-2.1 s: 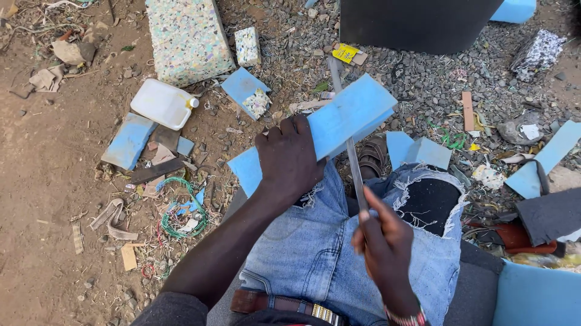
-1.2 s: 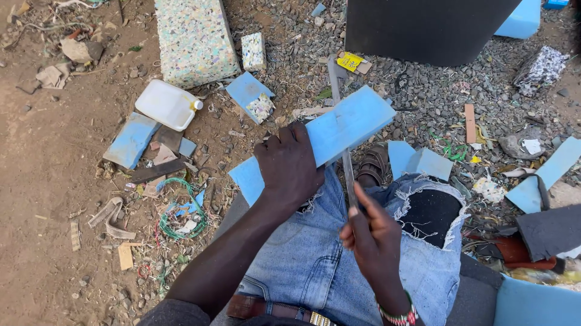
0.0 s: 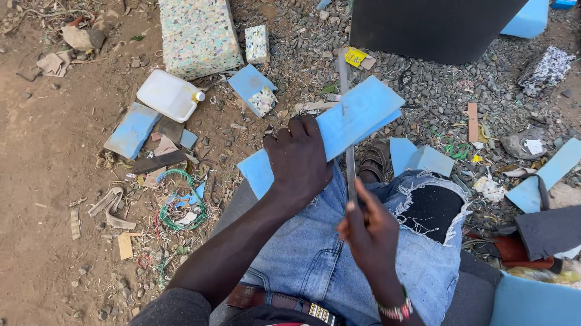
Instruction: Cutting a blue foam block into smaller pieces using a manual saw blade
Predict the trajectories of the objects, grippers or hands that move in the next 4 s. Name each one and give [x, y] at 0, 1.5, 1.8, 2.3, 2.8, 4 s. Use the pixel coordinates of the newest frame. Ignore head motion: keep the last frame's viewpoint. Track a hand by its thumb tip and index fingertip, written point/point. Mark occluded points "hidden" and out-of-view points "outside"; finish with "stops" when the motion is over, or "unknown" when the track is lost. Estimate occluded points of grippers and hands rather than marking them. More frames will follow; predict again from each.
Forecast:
blue foam block: [330, 131] [323, 129] [323, 126] [359, 110] [349, 102] [352, 102]
metal saw blade: [350, 145] [339, 141] [346, 188] [377, 120] [368, 154] [360, 133]
left hand: [321, 157]/[304, 120] [320, 158]/[295, 119] [324, 156]/[295, 117] [349, 134]/[340, 79] [341, 120]/[322, 89] [344, 132]/[327, 94]
right hand: [349, 206]/[358, 179] [346, 199]/[350, 171] [359, 264]/[363, 230] [375, 167]/[381, 142] [376, 221]/[380, 195] [361, 199]/[368, 172]

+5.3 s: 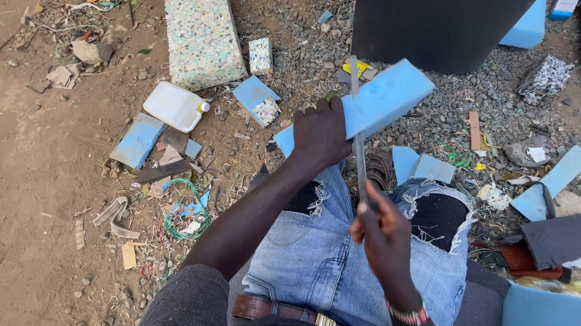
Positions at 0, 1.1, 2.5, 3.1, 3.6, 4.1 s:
blue foam block: [356, 111] [353, 109] [352, 114] [334, 108] [332, 107] [337, 106]
metal saw blade: [359, 141] [350, 146] [386, 157] [345, 167] [343, 142] [344, 136]
left hand: [353, 144]/[333, 105] [338, 144]/[321, 101] [330, 110]/[316, 101] [325, 110]/[314, 120] [321, 112]/[315, 113] [335, 123]/[323, 114]
right hand: [362, 209]/[369, 182] [352, 208]/[358, 176] [378, 235]/[394, 204] [340, 242]/[351, 209] [340, 213]/[348, 184] [334, 207]/[344, 178]

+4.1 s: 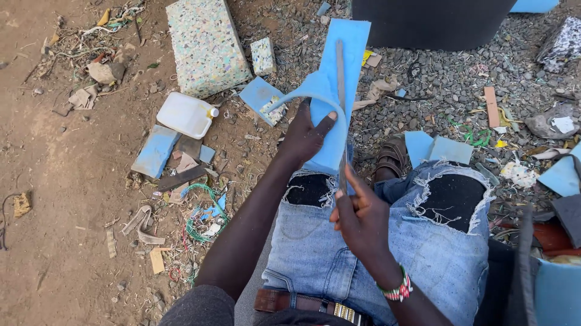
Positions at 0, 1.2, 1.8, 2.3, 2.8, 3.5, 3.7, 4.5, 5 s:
blue foam block: [334, 96] [331, 99] [331, 96] [336, 99] [324, 106] [320, 109] [289, 128] [281, 141] [280, 142]
metal saw blade: [342, 125] [338, 145] [339, 143] [342, 126] [346, 161] [370, 159] [362, 154] [343, 152] [344, 143]
left hand: [333, 113]/[322, 105] [324, 107]/[317, 103] [322, 108]/[315, 103] [337, 110]/[327, 111] [315, 104]/[310, 106] [324, 166]/[357, 88] [329, 177]/[324, 108] [330, 161]/[307, 117] [335, 157]/[307, 118]
right hand: [339, 196]/[347, 167] [341, 212]/[346, 181] [344, 213]/[349, 181] [344, 192]/[350, 164] [351, 234]/[358, 199] [386, 223]/[387, 191] [382, 222]/[380, 190] [360, 223]/[359, 189] [356, 210]/[357, 178]

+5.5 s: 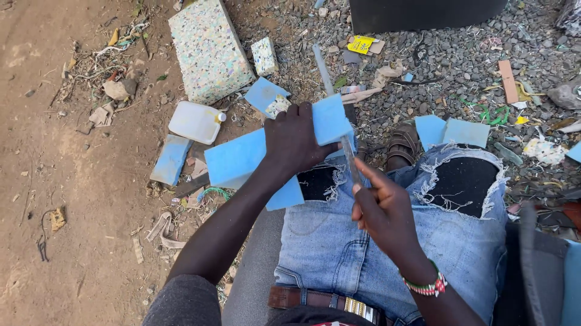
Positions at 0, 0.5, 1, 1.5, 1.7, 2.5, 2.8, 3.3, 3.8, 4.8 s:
blue foam block: [277, 145] [305, 125] [307, 126] [307, 124] [310, 127] [310, 128] [313, 126] [313, 127] [313, 128] [315, 134]
metal saw blade: [342, 132] [378, 144] [377, 156] [371, 156] [371, 133] [359, 126] [363, 131] [361, 129] [353, 134] [365, 127]
left hand: [339, 148]/[307, 109] [352, 135]/[331, 83] [348, 129]/[315, 93] [349, 119]/[316, 93] [356, 129]/[326, 98] [349, 126]/[318, 95] [355, 131]/[327, 96] [352, 132]/[327, 97] [354, 130]/[323, 95] [353, 104]/[351, 93]
right hand: [358, 193]/[356, 163] [386, 207]/[389, 173] [391, 223]/[396, 191] [383, 219]/[386, 187] [384, 199]/[388, 169] [374, 193]/[376, 166] [376, 199]/[380, 170] [372, 196]/[377, 167] [366, 203]/[370, 172] [385, 192]/[386, 165]

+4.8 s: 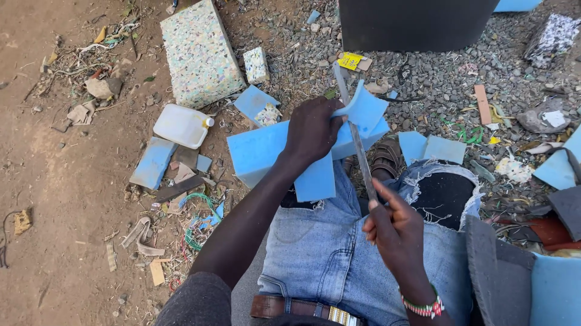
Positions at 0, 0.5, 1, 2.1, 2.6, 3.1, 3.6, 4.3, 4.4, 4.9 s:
blue foam block: [307, 145] [304, 145] [306, 145] [305, 137] [301, 134] [326, 98] [374, 132] [391, 124] [386, 124] [388, 117]
metal saw blade: [356, 140] [351, 148] [353, 156] [375, 177] [389, 177] [495, 155] [529, 101] [444, 115] [458, 97] [362, 61]
thin blue foam strip: hidden hidden hidden [318, 97] [399, 171] [486, 134] hidden hidden hidden hidden
left hand: [344, 118]/[343, 107] [340, 113]/[338, 102] [341, 114]/[340, 102] [314, 91]/[316, 93] [304, 140]/[284, 109] [297, 90]/[320, 89] [343, 114]/[358, 123] [364, 116]/[381, 113] [361, 110]/[381, 109] [362, 109]/[376, 113]
right hand: [373, 203]/[375, 178] [372, 216]/[376, 189] [372, 228]/[377, 200] [392, 257]/[398, 225] [408, 232]/[413, 208] [453, 222]/[439, 206] [433, 185]/[448, 166] [409, 178]/[424, 161] [412, 172]/[433, 152] [372, 138]/[370, 112]

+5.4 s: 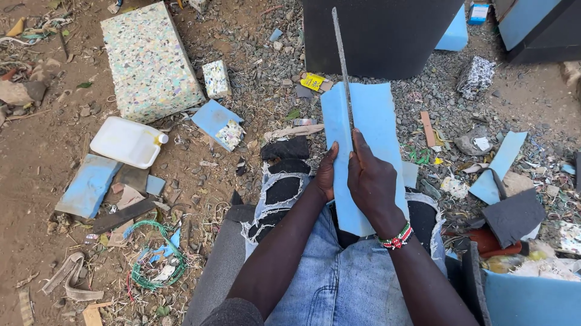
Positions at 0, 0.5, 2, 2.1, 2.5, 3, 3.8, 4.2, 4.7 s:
blue foam block: [365, 156] [365, 156] [363, 162] [363, 161] [360, 162] [359, 161] [355, 162] [357, 156] [355, 129]
metal saw blade: [346, 83] [344, 71] [345, 82] [345, 78] [339, 89] [340, 100] [342, 122] [345, 125] [349, 107]
left hand: [342, 141]/[356, 141] [342, 144]/[356, 141] [343, 147]/[361, 150] [342, 148]/[361, 152] [338, 142]/[357, 141] [339, 143]/[356, 140] [341, 143]/[354, 142] [338, 139]/[355, 139] [340, 137]/[360, 137]
right hand: [355, 153]/[353, 129] [353, 134]/[351, 110] [357, 151]/[354, 128] [357, 151]/[354, 127] [353, 154]/[349, 132] [356, 167]/[351, 145] [360, 192]/[354, 168] [364, 200]/[360, 177] [363, 159]/[359, 138]

